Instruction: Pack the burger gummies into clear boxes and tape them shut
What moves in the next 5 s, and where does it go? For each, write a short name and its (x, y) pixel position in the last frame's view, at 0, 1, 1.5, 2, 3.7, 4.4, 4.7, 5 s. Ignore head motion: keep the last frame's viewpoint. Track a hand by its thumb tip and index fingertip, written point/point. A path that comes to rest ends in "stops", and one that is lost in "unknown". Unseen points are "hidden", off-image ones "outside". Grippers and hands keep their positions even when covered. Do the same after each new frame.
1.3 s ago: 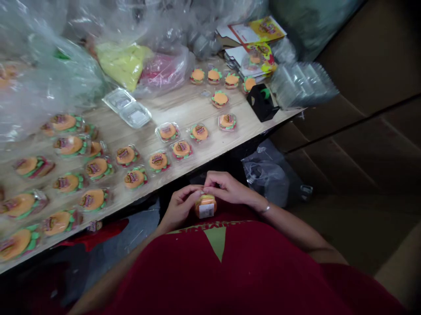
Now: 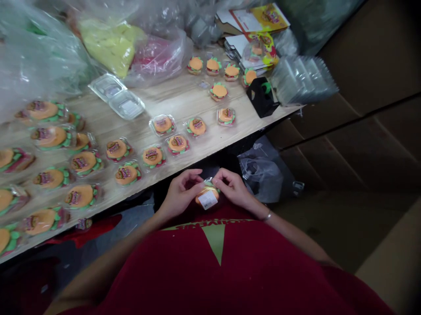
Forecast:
burger gummy in clear box: (208, 196) (208, 205) (206, 217) (206, 213) (218, 188) (205, 191) (208, 186) (212, 180)
left hand: (205, 187)/(205, 178) (202, 190)/(207, 192) (205, 204)/(201, 209) (205, 200)/(203, 203) (210, 177)/(209, 177) (199, 177)/(194, 180) (202, 174)/(200, 175) (209, 165)/(205, 169)
right hand: (214, 180)/(219, 186) (210, 191)/(216, 196) (212, 203)/(212, 206) (210, 198)/(214, 203) (208, 183)/(204, 183) (216, 182)/(216, 182) (220, 177)/(220, 180) (222, 170)/(221, 174)

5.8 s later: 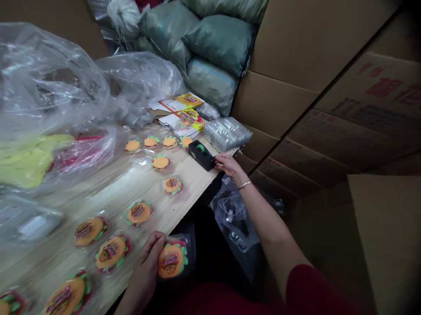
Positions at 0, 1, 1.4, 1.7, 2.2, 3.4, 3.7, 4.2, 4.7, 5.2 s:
burger gummy in clear box: (173, 259) (162, 275) (168, 290) (165, 292) (166, 290) outside outside outside outside outside
left hand: (168, 238)/(166, 243) (150, 258)/(146, 270) (160, 272)/(158, 278) (153, 275)/(152, 282) (155, 269)/(152, 281) outside outside outside outside outside
right hand: (213, 156)/(217, 160) (204, 176)/(211, 181) (165, 277)/(181, 266) (167, 260)/(171, 252) (162, 265)/(170, 269) (176, 310)/(176, 300) outside outside outside outside

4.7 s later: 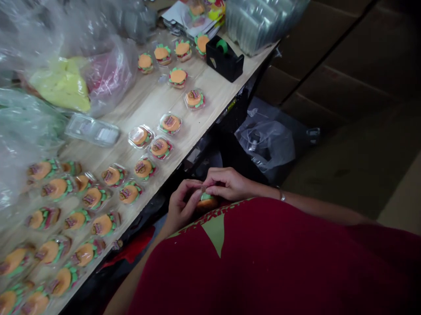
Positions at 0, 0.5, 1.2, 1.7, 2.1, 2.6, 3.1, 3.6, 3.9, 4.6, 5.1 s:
burger gummy in clear box: (207, 200) (198, 192) (141, 102) (144, 108) (146, 111) stops
burger gummy in clear box: (178, 77) (178, 77) (178, 77) (173, 78) (160, 72) (190, 174) (202, 199) (201, 185) stops
left hand: (202, 192)/(203, 189) (190, 176)/(192, 179) (128, 88)/(130, 94) (159, 74)/(162, 79) unknown
right hand: (207, 191)/(207, 194) (199, 178)/(199, 179) (203, 84)/(205, 87) (179, 69)/(179, 73) (169, 60)/(172, 62) (184, 147)/(178, 141) (214, 203)/(194, 193) (207, 183)/(197, 177) (206, 176)/(201, 172) (204, 170)/(206, 169) (201, 173)/(202, 174)

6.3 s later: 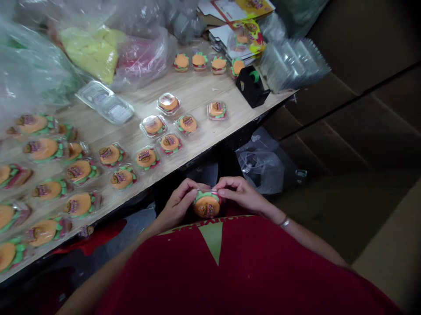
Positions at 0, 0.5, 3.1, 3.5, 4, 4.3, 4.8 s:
burger gummy in clear box: (207, 204) (201, 199) hidden (174, 226) (189, 215) (190, 214) (196, 202)
left hand: (198, 190)/(201, 193) (199, 179)/(193, 185) unknown
right hand: (218, 192)/(215, 194) (198, 181)/(204, 183) unknown

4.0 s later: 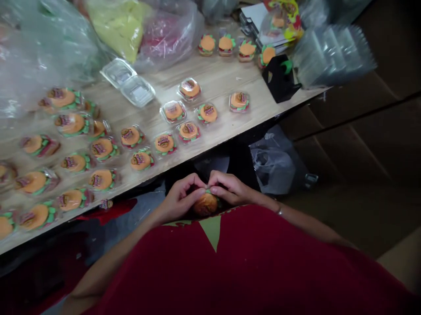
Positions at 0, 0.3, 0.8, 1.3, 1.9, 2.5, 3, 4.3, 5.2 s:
burger gummy in clear box: (206, 202) (207, 202) (214, 192) (211, 170) (206, 178) (214, 177) hidden (227, 152) (231, 136)
left hand: (206, 191)/(204, 194) (209, 189)/(207, 192) (201, 191)/(200, 189) (202, 156)/(199, 161) (202, 168)/(208, 164) (209, 162)/(210, 168) unknown
right hand: (210, 191)/(212, 193) (209, 188)/(215, 190) (224, 179)/(228, 184) (220, 154)/(225, 161) (214, 166)/(215, 166) (223, 160)/(224, 166) (298, 78)/(292, 82) (241, 130)/(245, 135) (240, 104)/(244, 118)

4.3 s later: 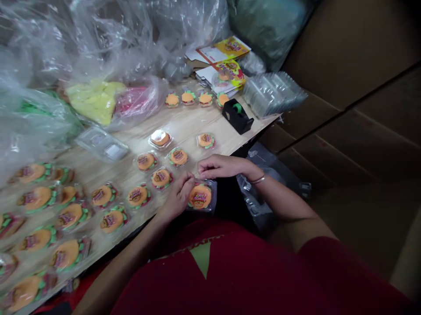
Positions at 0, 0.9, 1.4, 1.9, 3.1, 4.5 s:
burger gummy in clear box: (201, 196) (200, 180) (177, 127) stops
burger gummy in clear box: (172, 100) (172, 100) (172, 100) (169, 98) (171, 184) (164, 224)
left hand: (194, 179)/(194, 185) (195, 157)/(194, 164) unknown
right hand: (201, 181)/(207, 183) (197, 157)/(206, 165) (189, 108)/(190, 110) (177, 105)/(180, 107) (163, 162)/(165, 158) (172, 213)/(174, 211)

